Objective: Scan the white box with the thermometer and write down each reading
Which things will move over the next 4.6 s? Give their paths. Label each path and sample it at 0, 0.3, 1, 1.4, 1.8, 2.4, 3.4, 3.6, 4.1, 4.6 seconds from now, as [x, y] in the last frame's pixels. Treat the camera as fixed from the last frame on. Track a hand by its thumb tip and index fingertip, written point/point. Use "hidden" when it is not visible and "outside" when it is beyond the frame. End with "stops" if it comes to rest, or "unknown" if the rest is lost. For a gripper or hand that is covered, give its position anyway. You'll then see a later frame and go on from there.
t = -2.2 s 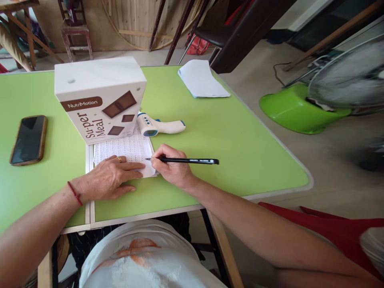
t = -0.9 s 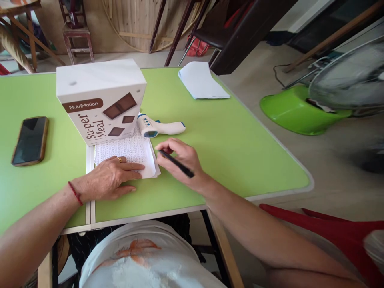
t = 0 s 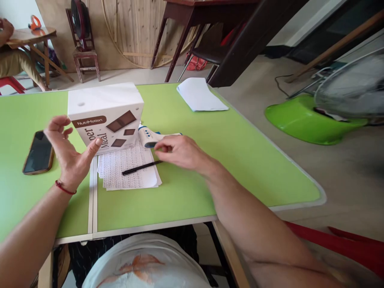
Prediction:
white NutriMotion box: [107, 118] [107, 119] [125, 133] [126, 135] [127, 136] [126, 135] [126, 135] [126, 135] [128, 135] [115, 120]
white and blue infrared thermometer: [155, 138] [156, 139] [164, 171] [160, 164] [151, 162] [146, 159] [146, 159] [146, 159] [146, 161] [161, 147]
left hand: [102, 141]/[73, 119] [112, 144]/[95, 125] [117, 150]/[109, 135] [120, 153]/[109, 138] [121, 156]/[111, 137] [121, 155]/[113, 138] [122, 156]/[115, 139] [122, 157]/[115, 140] [121, 156]/[114, 138] [113, 147]/[100, 127]
right hand: [157, 152]/[155, 153] [159, 144]/[154, 128] [154, 197]/[143, 170] [152, 182]/[143, 167] [145, 179]/[138, 168] [139, 172]/[135, 165] [138, 173]/[135, 166] [138, 173]/[135, 166] [138, 174]/[135, 166] [150, 168]/[151, 157]

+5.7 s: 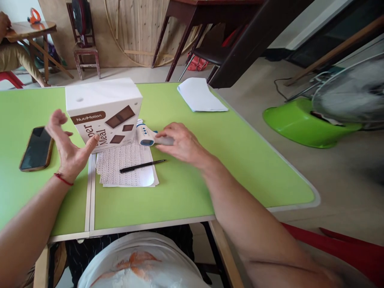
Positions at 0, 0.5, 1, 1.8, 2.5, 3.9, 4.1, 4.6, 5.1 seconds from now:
black pen: [143, 166] [149, 148] [199, 144] [184, 168] [180, 170] [181, 168] [181, 168] [183, 167] [183, 166]
left hand: [98, 139]/[62, 110] [135, 183]/[129, 146] [137, 185]/[135, 157] [139, 191]/[145, 177] stops
right hand: [153, 148]/[153, 143] [166, 155]/[165, 158] [160, 145]/[159, 144] [154, 167]/[159, 172] [152, 169]/[158, 173] [154, 168]/[160, 172] stops

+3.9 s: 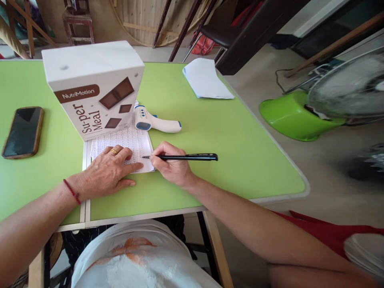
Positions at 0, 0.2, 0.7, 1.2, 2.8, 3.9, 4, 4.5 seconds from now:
white NutriMotion box: [96, 91] [96, 91] [96, 91] [96, 91] [96, 92] [121, 125] stops
white and blue infrared thermometer: [155, 122] [155, 122] [155, 122] [155, 122] [155, 122] hidden hidden [158, 142]
black pen: [181, 157] [180, 158] [183, 156] [183, 155] [138, 160] [146, 155] stops
left hand: [136, 183]/[141, 167] [135, 183]/[141, 167] [135, 183]/[141, 167] [135, 183]/[141, 166] [95, 119]/[67, 87] [108, 136]/[104, 121] [110, 137]/[106, 120] [111, 138]/[107, 121]
right hand: [152, 157]/[158, 161] [152, 156]/[158, 162] [154, 155]/[159, 160] [154, 155]/[159, 160] [153, 154]/[147, 154] [141, 129]/[147, 125] [143, 126]/[150, 121] [145, 162]/[142, 145]

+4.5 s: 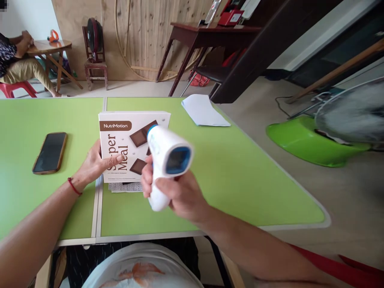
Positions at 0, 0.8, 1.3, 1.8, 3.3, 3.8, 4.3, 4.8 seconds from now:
white NutriMotion box: [133, 147] [132, 148] [132, 146] [132, 146] [124, 126] stops
white and blue infrared thermometer: [165, 164] [149, 168] [150, 168] [152, 168] [168, 153] stops
black pen: [155, 175] [155, 175] [155, 175] [155, 175] [155, 175] [205, 165] [191, 184] [189, 185]
right hand: [154, 179]/[152, 165] [139, 183]/[137, 176] [140, 183]/[137, 177] [143, 182]/[140, 176] [163, 166]/[159, 163] [166, 169]/[169, 168] [162, 179]/[166, 184] [160, 179]/[166, 186]

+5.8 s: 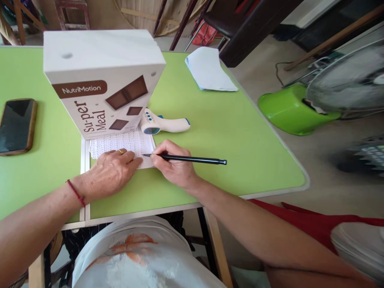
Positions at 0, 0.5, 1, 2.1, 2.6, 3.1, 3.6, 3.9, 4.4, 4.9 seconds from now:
white NutriMotion box: [106, 86] [106, 86] [106, 86] [106, 86] [106, 86] [106, 86] [105, 88] [104, 90] [122, 120] [120, 120]
white and blue infrared thermometer: [163, 123] [163, 123] [163, 123] [163, 123] [163, 123] [163, 123] [155, 124] [169, 99] hidden [161, 139]
black pen: [185, 158] [187, 159] [190, 157] [189, 157] [187, 158] [152, 144] [146, 153] stops
left hand: [131, 166]/[136, 164] [131, 166]/[136, 164] [131, 166]/[135, 164] [131, 166]/[135, 164] [131, 166]/[135, 164] [115, 142]/[113, 141] unknown
right hand: [154, 155]/[160, 161] [155, 156]/[161, 161] [157, 155]/[162, 159] [156, 155]/[161, 160] [156, 154]/[161, 160] [171, 143]/[165, 146] [165, 131]/[156, 116] [165, 123]/[166, 106] [147, 167]/[142, 158] [141, 166]/[137, 155]

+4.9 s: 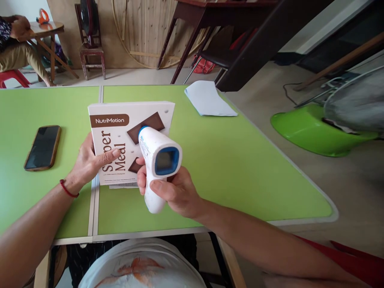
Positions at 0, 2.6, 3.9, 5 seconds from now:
white NutriMotion box: [130, 143] [115, 116] [115, 112] [115, 112]
white and blue infrared thermometer: [158, 164] [162, 141] [168, 141] [168, 141]
black pen: [153, 172] [153, 172] [194, 182] [193, 182]
left hand: [123, 151]/[115, 134] [114, 144]/[86, 107] [137, 182]/[149, 180] [138, 183]/[150, 180]
right hand: [146, 184]/[144, 173] [165, 151]/[160, 144] [162, 175]/[166, 180] [162, 176]/[166, 181]

